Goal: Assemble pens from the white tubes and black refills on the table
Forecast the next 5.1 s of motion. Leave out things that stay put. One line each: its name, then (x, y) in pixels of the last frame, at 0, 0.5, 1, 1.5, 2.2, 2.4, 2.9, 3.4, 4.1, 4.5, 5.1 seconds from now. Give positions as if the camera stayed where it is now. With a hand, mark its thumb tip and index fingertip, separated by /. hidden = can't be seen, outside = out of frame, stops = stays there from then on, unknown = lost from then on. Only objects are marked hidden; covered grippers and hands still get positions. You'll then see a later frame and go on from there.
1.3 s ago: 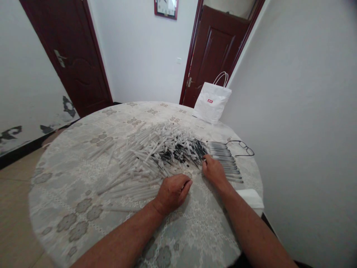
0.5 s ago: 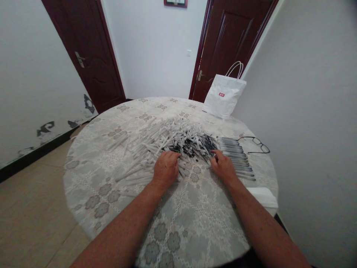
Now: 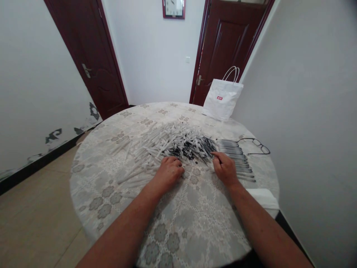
white translucent pen tube: (182, 176) (187, 160) (195, 168) (201, 178) (198, 170) (198, 171) (198, 170) (198, 173) (192, 167) (190, 163) (183, 160)
black pen refill: (211, 153) (206, 157) (198, 168) (205, 167) (213, 159) (212, 161) (212, 160) (206, 166) (197, 170) hidden hidden
left hand: (182, 175)/(183, 175) (186, 164)/(189, 157) (196, 171)/(197, 172) (202, 182)/(204, 184) (198, 173)/(198, 172) (198, 173)/(198, 173) (198, 174)/(197, 173) (198, 174)/(195, 173) (191, 164)/(194, 167) (185, 160)/(191, 164) (182, 158)/(187, 161)
right hand: (216, 158)/(211, 154) (211, 163)/(206, 157) (202, 166)/(200, 165) (210, 160)/(208, 161) (228, 151)/(229, 151) (226, 151)/(227, 152) (226, 152)/(226, 153) (216, 159)/(214, 159) (199, 172)/(200, 175) (202, 162)/(201, 166) (200, 165)/(198, 165)

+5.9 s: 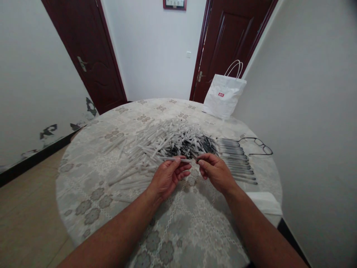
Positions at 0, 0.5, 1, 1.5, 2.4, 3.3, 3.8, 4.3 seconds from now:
small pen tip: (196, 159) (193, 162) (193, 161) (194, 163) (194, 167) hidden hidden hidden
left hand: (181, 159)/(185, 158) (182, 160)/(185, 159) (183, 160)/(187, 160) (184, 161)/(187, 161) (184, 162)/(189, 164) stops
right hand: (199, 162)/(199, 160) (195, 165)/(195, 163) (196, 166)/(195, 163) (196, 165)/(195, 169) (197, 167)/(196, 167) (198, 166)/(195, 171) (197, 166)/(197, 175) (196, 167)/(198, 177)

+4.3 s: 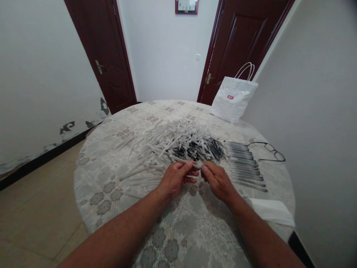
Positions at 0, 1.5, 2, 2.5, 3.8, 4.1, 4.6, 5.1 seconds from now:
white translucent pen tube: (189, 163) (224, 147) (226, 146) hidden (199, 155) (199, 156) (196, 159) (198, 160)
left hand: (193, 163)/(197, 165) (206, 174)/(207, 170) (220, 177)/(219, 176) (197, 172)/(198, 172) (183, 152)/(180, 152) (184, 153)/(182, 150) stops
right hand: (204, 168)/(204, 178) (235, 151)/(232, 151) (238, 151)/(235, 150) unknown

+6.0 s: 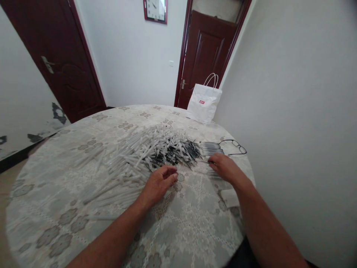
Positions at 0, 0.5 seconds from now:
white translucent pen tube: (209, 162) (215, 157)
left hand: (178, 176)/(178, 172) (179, 178)/(180, 179)
right hand: (210, 165)/(208, 165) (220, 161)/(218, 161)

